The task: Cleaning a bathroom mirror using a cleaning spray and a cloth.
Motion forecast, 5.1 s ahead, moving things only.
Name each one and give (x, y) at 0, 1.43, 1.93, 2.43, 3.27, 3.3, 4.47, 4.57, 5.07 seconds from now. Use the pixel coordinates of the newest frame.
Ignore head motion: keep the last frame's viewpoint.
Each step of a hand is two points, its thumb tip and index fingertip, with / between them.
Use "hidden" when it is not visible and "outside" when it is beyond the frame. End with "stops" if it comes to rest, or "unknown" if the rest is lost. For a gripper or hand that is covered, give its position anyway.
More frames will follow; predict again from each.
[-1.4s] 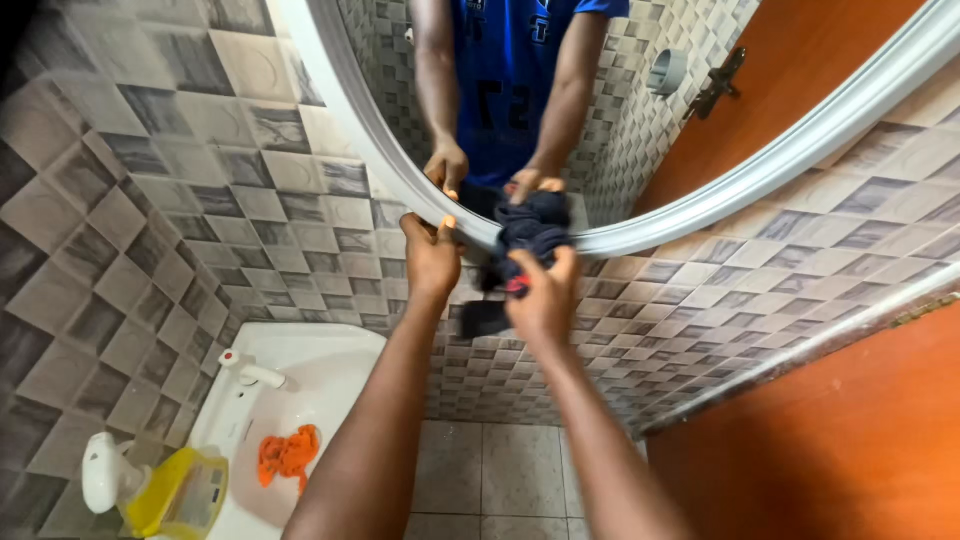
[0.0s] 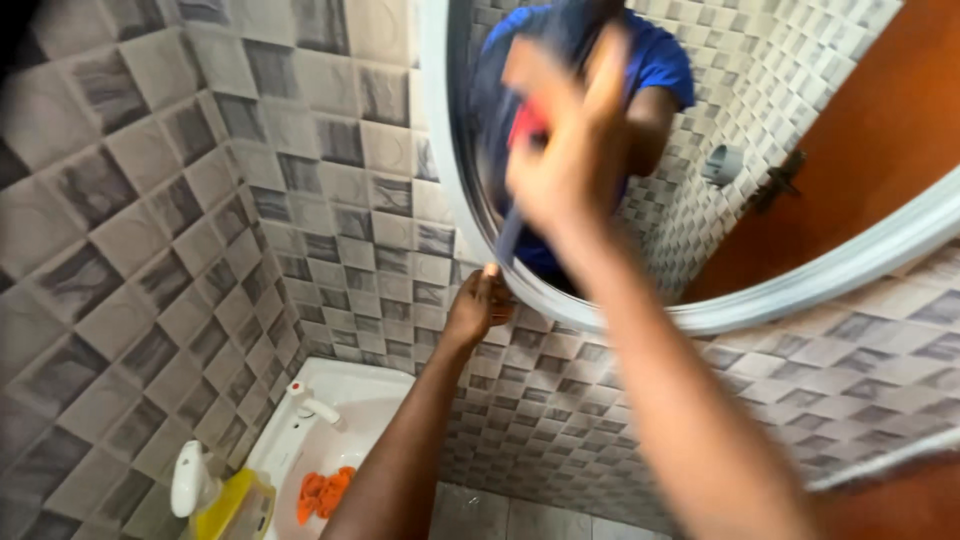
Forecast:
dark cloth with red print: (540, 98) hidden (625, 6) outside outside outside outside outside outside
left hand: (487, 272)/(498, 282) (475, 252)/(463, 193) (539, 68)/outside outside outside outside outside outside outside

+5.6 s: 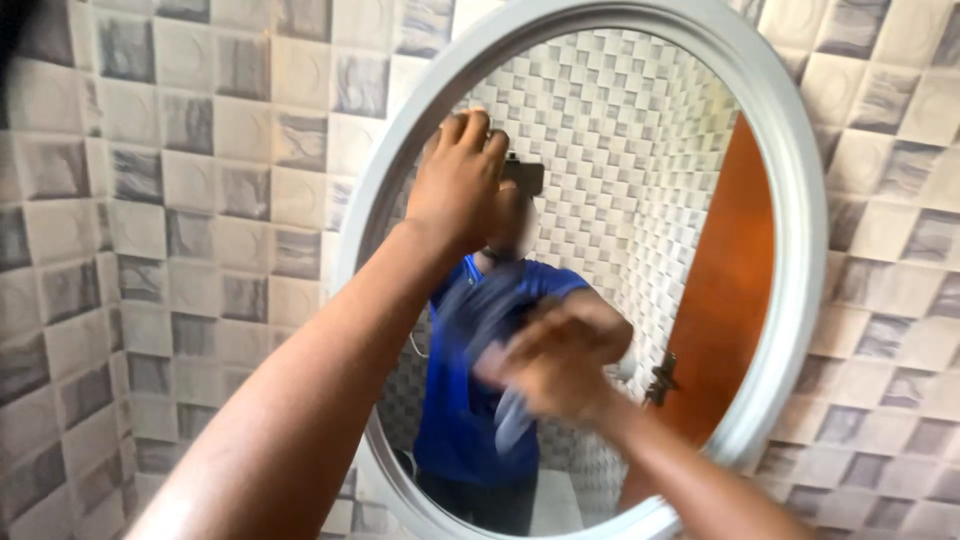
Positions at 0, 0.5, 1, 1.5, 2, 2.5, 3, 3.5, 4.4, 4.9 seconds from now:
dark cloth with red print: (495, 327) (615, 143) (631, 169) (605, 313) (675, 305) (601, 98) (751, 269) (682, 133) (471, 102) (465, 116)
left hand: (498, 187)/(494, 144) (477, 182)/(499, 147) (463, 248)/(495, 144) (462, 208)/(482, 141) (565, 252)/(582, 146) (573, 259)/(586, 155) (577, 255)/(590, 151) (561, 225)/(593, 160) (444, 87)/(426, 78) (436, 90)/(414, 74)
right hand: (509, 367)/(502, 362) (605, 164)/(642, 165) (631, 202)/(611, 188) (621, 328)/(597, 324) (666, 322)/(658, 294) (631, 126)/(596, 78) (738, 297)/(766, 249) (656, 161)/(681, 101) (443, 163)/(432, 138) (440, 159)/(426, 130)

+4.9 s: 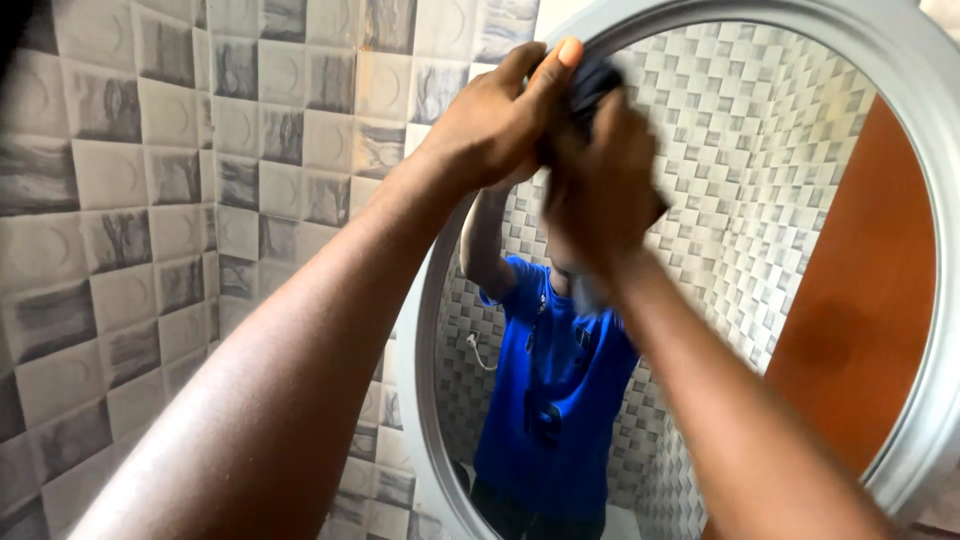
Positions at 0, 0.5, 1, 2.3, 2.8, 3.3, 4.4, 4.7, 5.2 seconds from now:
dark cloth with red print: (591, 93) (621, 47) (493, 227) (607, 165) (479, 334) (622, 112) (488, 372) (567, 185) (940, 158)
left hand: (569, 60)/(531, 46) (566, 61)/(528, 38) (568, 80)/(522, 21) (560, 117)/(541, 43) (560, 109)/(542, 101) (583, 123)/(562, 61) (587, 88)/(564, 53) (606, 84)/(573, 62) (591, 144)/(576, 66)
right hand: (553, 143)/(544, 109) (620, 97)/(591, 66) (515, 258)/(499, 219) (609, 204)/(619, 207) (501, 383)/(470, 379) (628, 131)/(654, 131) (514, 416)/(484, 409) (552, 220)/(532, 209) (942, 196)/outside

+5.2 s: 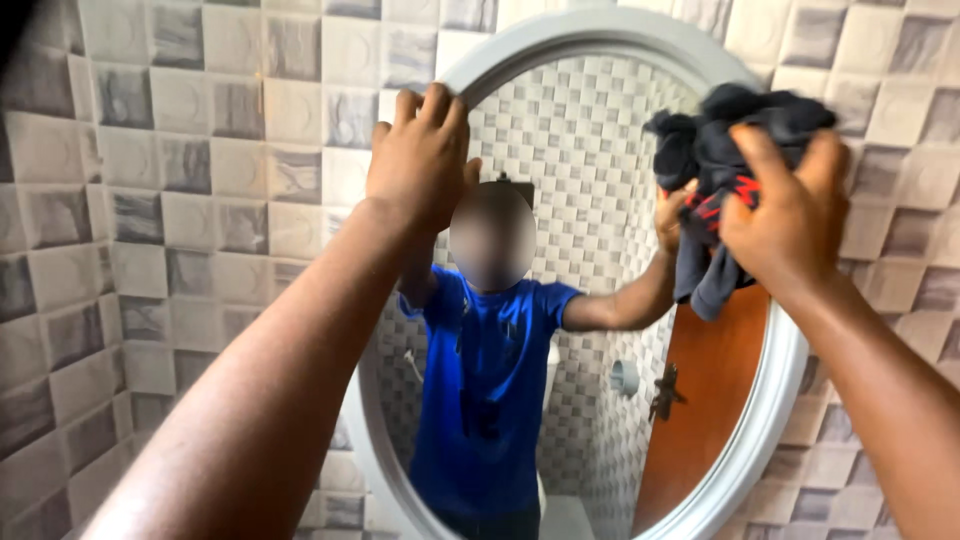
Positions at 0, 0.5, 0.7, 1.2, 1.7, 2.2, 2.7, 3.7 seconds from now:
dark cloth with red print: (727, 162) (627, 24) (486, 26) (660, 92) (817, 105) (834, 230) (822, 375) outside
left hand: (476, 171)/(453, 107) (466, 147)/(453, 87) (464, 152)/(464, 97) (508, 153)/(494, 87) (811, 163)/(825, 114) (811, 302)/(839, 269) (814, 442)/(839, 405) outside
right hand: (736, 190)/(748, 131) (601, 99)/outside (493, 73)/(455, 56) (685, 80)/(663, 5) (750, 145)/(814, 112) (803, 280)/(840, 259) (784, 417)/(824, 391) outside

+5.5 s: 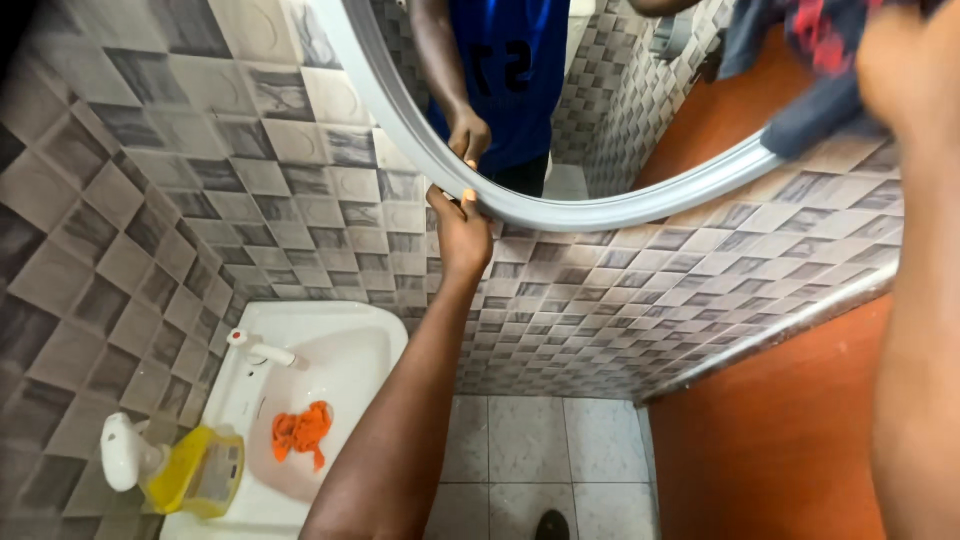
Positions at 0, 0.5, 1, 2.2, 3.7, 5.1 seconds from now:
dark cloth with red print: hidden (526, 171) outside hidden outside (503, 222)
left hand: (470, 195)/(445, 180) (461, 204)/(438, 191) (460, 200)/(440, 194) (446, 208)/(415, 196) (338, 195)/(385, 193) (474, 223)/(477, 212)

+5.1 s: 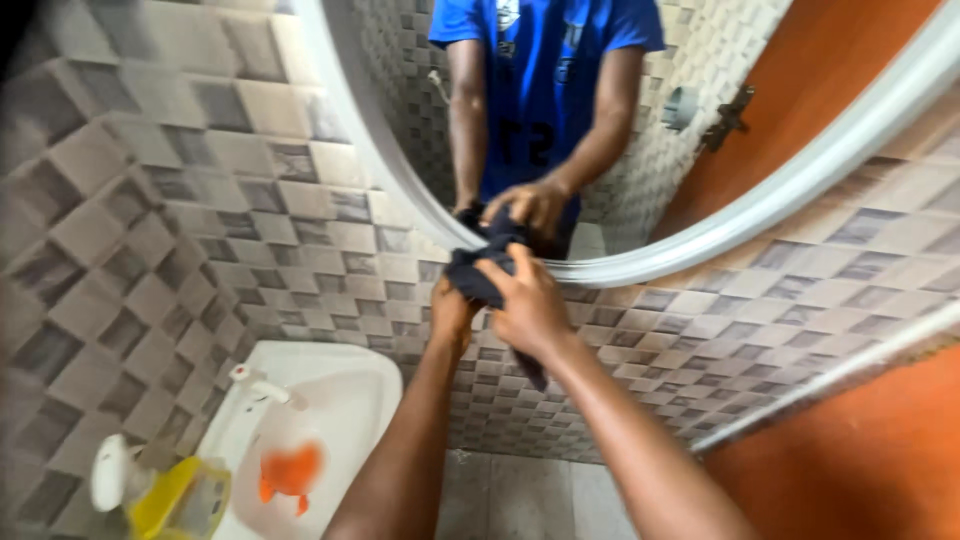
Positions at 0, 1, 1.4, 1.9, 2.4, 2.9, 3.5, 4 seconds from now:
dark cloth with red print: (487, 270) (634, 252) (593, 265) (622, 230) (645, 249) (567, 268) (527, 276) (776, 81)
left hand: (467, 268)/(471, 256) (476, 266)/(487, 272) (486, 261)/(500, 266) (494, 266)/(506, 269) (489, 262)/(489, 267) (489, 263)/(479, 265) (488, 262)/(469, 257) (474, 250)/(432, 230)
right hand: (495, 299)/(476, 255) (613, 286)/(634, 247) (593, 288)/(597, 249) (594, 274)/(621, 225) (620, 295)/(628, 257) (570, 308)/(566, 270) (526, 318)/(524, 279) (751, 139)/(809, 66)

